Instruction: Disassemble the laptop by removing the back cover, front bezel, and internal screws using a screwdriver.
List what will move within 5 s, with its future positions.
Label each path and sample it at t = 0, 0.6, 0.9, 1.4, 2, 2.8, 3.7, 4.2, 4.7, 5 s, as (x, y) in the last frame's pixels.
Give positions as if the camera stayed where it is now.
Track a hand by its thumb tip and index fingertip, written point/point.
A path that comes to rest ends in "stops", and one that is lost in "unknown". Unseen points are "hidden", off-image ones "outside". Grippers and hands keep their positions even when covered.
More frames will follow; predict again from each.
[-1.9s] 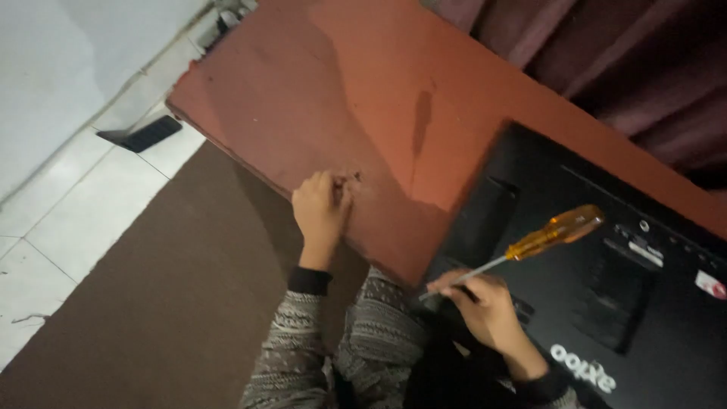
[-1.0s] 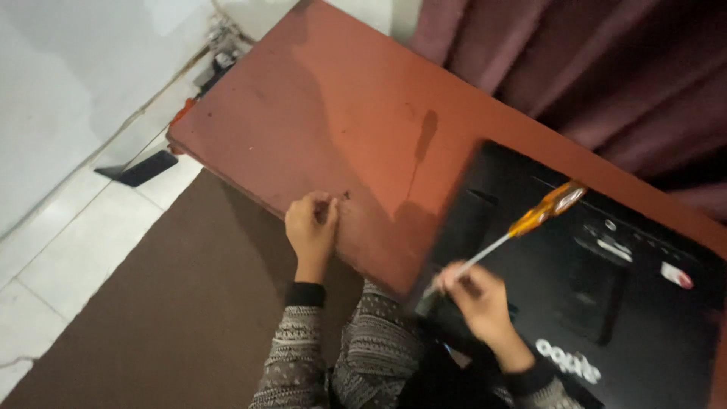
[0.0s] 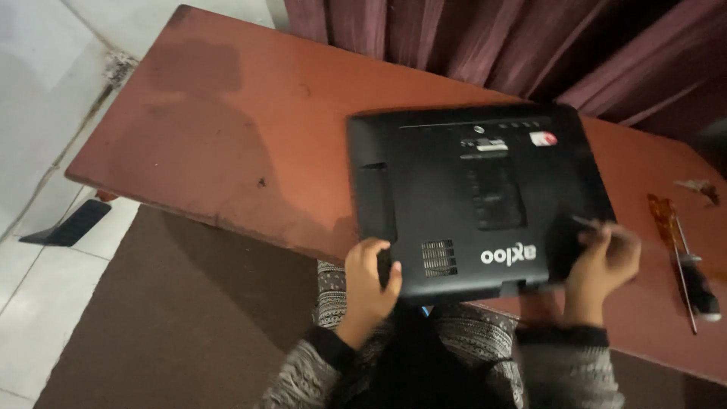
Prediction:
black Axioo laptop: (479, 204) (453, 190) (455, 182) stops
long orange-handled screwdriver: (593, 226) (533, 179) (401, 218) (399, 221) (392, 236) (382, 232) (389, 220) (392, 220) (382, 231) (454, 200)
left hand: (396, 264)/(389, 245) (407, 318)/(415, 304) (322, 258)/(331, 261) (369, 223)/(371, 173) (412, 249)/(387, 208) (369, 249)/(361, 252) (373, 251)/(355, 252) (369, 256)/(359, 242) (366, 245)/(360, 244) (332, 232)/(323, 241)
right hand: (606, 229)/(609, 230) (459, 195)/(451, 202) (374, 241)/(373, 239) (382, 247)/(375, 241) (367, 250)/(374, 250) (363, 249)/(357, 242) (360, 242)/(360, 233) (371, 235)/(350, 221) (361, 248)/(372, 250) (386, 217)/(381, 219)

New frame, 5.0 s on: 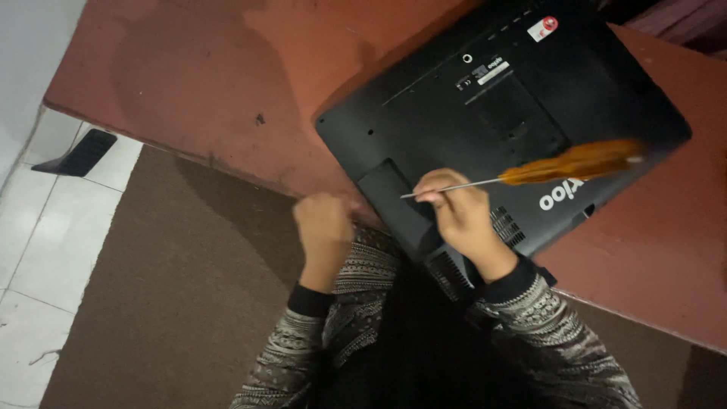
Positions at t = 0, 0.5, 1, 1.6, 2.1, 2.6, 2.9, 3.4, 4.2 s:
long orange-handled screwdriver: (511, 177) (513, 167) (494, 156) (489, 157) stops
left hand: (353, 198)/(343, 208) (222, 117)/(225, 110) (234, 114)/(240, 101) (235, 130)/(240, 100) (224, 134)/(226, 105) (226, 131)/(229, 100) (227, 135)/(229, 100) (229, 130)/(236, 103) (227, 136)/(231, 94)
right hand: (422, 192)/(415, 194) (421, 173)/(414, 178) (419, 171)/(412, 174) (414, 173)/(410, 176) stops

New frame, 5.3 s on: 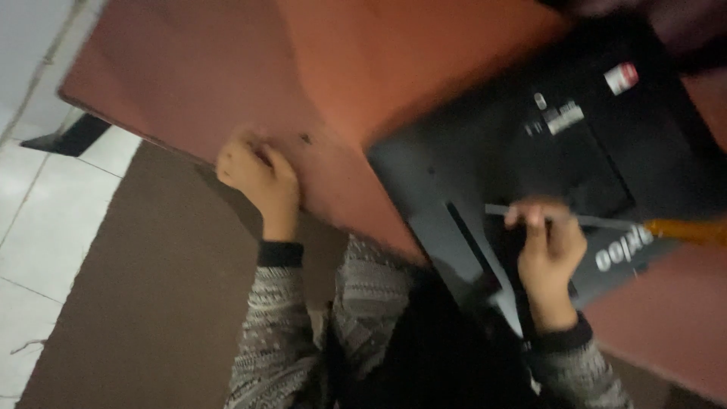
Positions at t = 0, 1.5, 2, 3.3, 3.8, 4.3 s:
black Axioo laptop: (557, 176) (578, 195) (579, 183) (578, 206) (588, 198) (588, 192)
long orange-handled screwdriver: (647, 228) (545, 262) (473, 267) outside (687, 343) (708, 340)
left hand: (262, 149)/(254, 138) (521, 355)/(531, 313) (410, 323)/(426, 313) (481, 268)/(450, 222) (480, 272)/(452, 225) (481, 262)/(452, 217)
right hand: (536, 213)/(523, 217) (470, 256)/(456, 251) (442, 261)/(422, 266) (720, 294)/(705, 273) (695, 284)/(705, 261) (702, 280)/(699, 252)

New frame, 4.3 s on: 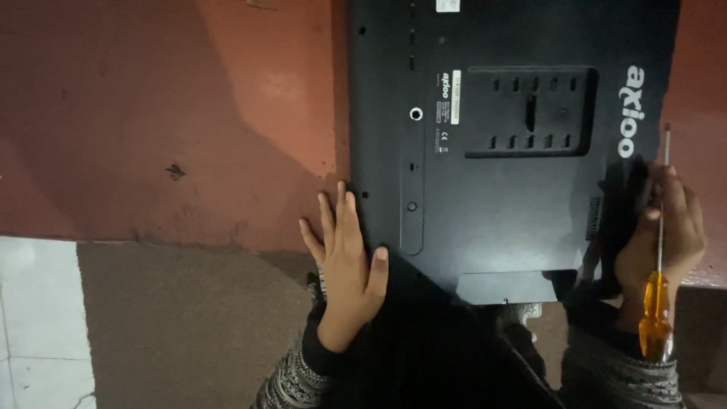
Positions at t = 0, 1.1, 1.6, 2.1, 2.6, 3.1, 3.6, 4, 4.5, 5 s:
long orange-handled screwdriver: (659, 273) (659, 274) (662, 271) (475, 193) (443, 186) (422, 202) (391, 192) (400, 200) (349, 202) (380, 184)
left hand: (382, 245)/(347, 193) (374, 255)/(350, 204) (383, 256)/(358, 211) (384, 257)/(351, 203) (362, 269)/(335, 212) (410, 290)/(475, 232) (405, 260)/(419, 223) (427, 290)/(377, 188) (390, 224)/(363, 218) (394, 220)/(367, 214)
right hand: (653, 204)/(654, 166) (648, 200)/(655, 177) (653, 207)/(659, 176) (393, 197)/(384, 191) (366, 203)/(383, 207) (399, 199)/(391, 206) (398, 201)/(407, 216) (365, 226)/(383, 225) (368, 219)/(363, 195) (386, 200)/(377, 203)

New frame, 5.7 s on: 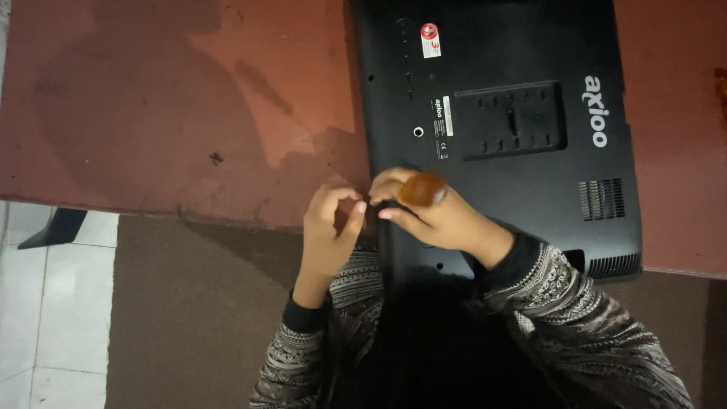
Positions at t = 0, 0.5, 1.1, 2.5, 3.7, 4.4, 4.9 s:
long orange-handled screwdriver: (411, 193) (420, 174) (446, 166) (467, 162) (397, 197) (423, 173) (480, 152)
left hand: (364, 200)/(359, 195) (366, 200)/(366, 197) (369, 203)/(371, 197) (375, 200)/(371, 189) (381, 186)/(385, 192) (369, 206)/(368, 194) (377, 207)/(377, 194)
right hand: (381, 212)/(372, 198) (381, 202)/(374, 185) (403, 184)/(403, 184) (391, 183)/(387, 180) (395, 206)/(398, 208) (391, 203)/(386, 201) (404, 178)/(398, 185)

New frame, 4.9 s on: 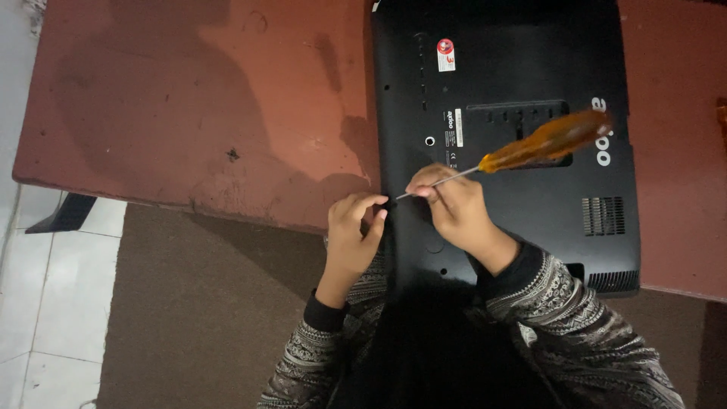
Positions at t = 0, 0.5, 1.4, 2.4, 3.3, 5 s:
black Axioo laptop: (504, 136) (504, 136) (504, 136) (504, 136) (504, 136) (509, 153)
long orange-handled screwdriver: (488, 165) (492, 161) (472, 148) (462, 144) (465, 144) (684, 238)
left hand: (385, 212)/(386, 199) (385, 206)/(379, 202) (199, 168)/(208, 168) (207, 157)/(200, 157) (214, 169)/(214, 171) (418, 206)/(406, 158)
right hand: (415, 185)/(408, 191) (413, 187)/(403, 193) (412, 182)/(408, 190) (403, 176)/(398, 186) (405, 179)/(400, 187) outside/(718, 190)

